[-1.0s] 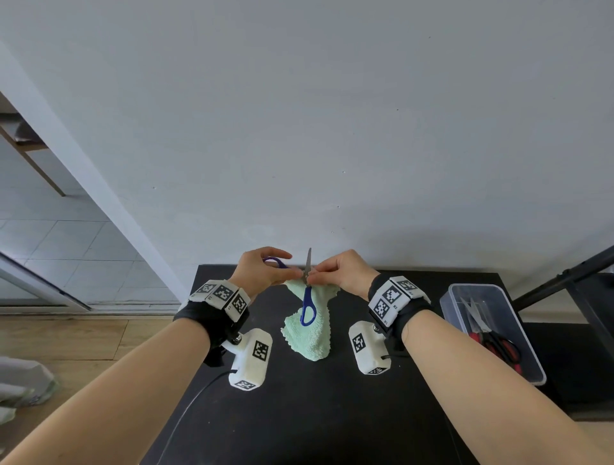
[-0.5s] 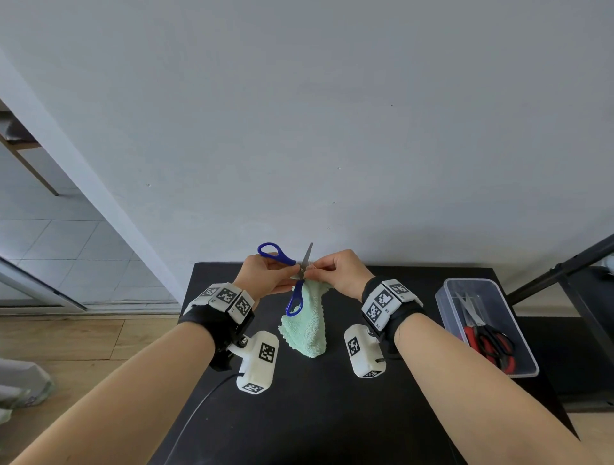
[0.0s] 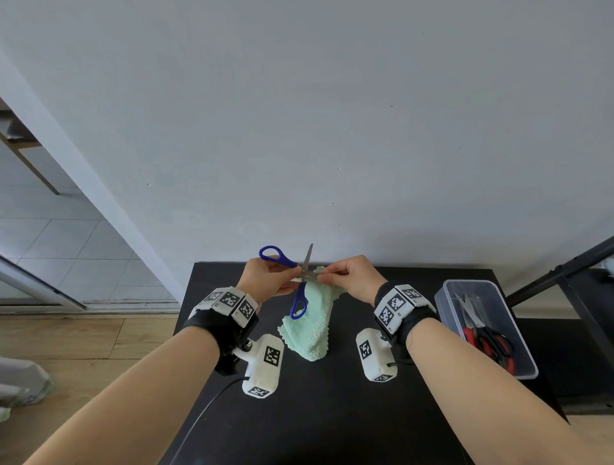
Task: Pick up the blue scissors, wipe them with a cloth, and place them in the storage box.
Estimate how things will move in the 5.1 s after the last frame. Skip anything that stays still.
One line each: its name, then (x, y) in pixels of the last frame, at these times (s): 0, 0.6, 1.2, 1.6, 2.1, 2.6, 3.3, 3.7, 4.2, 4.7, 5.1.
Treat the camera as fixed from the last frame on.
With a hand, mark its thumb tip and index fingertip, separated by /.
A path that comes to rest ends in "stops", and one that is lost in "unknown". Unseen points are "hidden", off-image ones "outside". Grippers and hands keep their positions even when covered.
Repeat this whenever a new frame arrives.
blue-handled scissors: (299, 275) (294, 272) (291, 275) (284, 268) (293, 280) (300, 277) (283, 277) (295, 275) (298, 276) stops
light green cloth: (308, 322) (303, 318) (306, 326) (312, 319) (320, 313) (314, 319) (324, 310) (328, 322) (326, 322) (327, 325) (328, 327)
left hand: (300, 270)/(297, 268) (300, 267)/(295, 265) (294, 266)/(290, 266) (286, 260)/(282, 259) (299, 281)/(299, 278) (298, 286)/(299, 280) (280, 283)/(283, 279) (291, 283)/(294, 279) (294, 286)/(296, 280) stops
right hand: (318, 277)/(317, 272) (307, 267)/(306, 266) (310, 278)/(309, 279) (330, 276)/(330, 276) (309, 271)/(307, 266) (302, 284)/(303, 281) (332, 271)/(333, 271) (307, 273)/(306, 272) (303, 279)/(308, 274) (306, 279)/(309, 283) (308, 286)/(308, 287)

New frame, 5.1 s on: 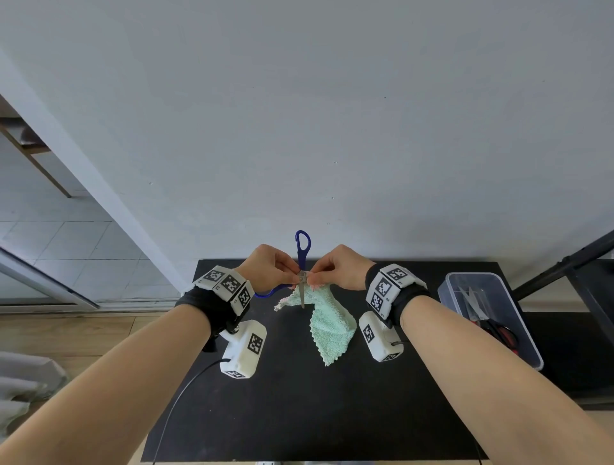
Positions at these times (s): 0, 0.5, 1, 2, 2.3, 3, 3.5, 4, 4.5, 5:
blue-handled scissors: (300, 271) (298, 271) (273, 271) (291, 261) (287, 260) (266, 255) (262, 250) (267, 284) (281, 290) (299, 308)
light green cloth: (327, 320) (329, 315) (335, 306) (310, 320) (309, 316) (313, 322) (313, 337) stops
left hand: (294, 282)/(297, 277) (295, 278)/(297, 274) (277, 274)/(277, 271) (298, 266)/(294, 262) (290, 264)/(288, 261) (270, 256)/(261, 246) (264, 252)/(258, 252) (234, 250)/(244, 259) (257, 295)/(269, 295) (285, 324)/(291, 320)
right hand: (307, 280)/(308, 281) (318, 274)/(317, 274) (344, 258)/(344, 260) (302, 268)/(301, 266) (310, 275)/(310, 278) (330, 278)/(328, 275) (269, 277)/(272, 274) (263, 315)/(265, 309) (278, 308)/(280, 300) (297, 322)/(303, 309)

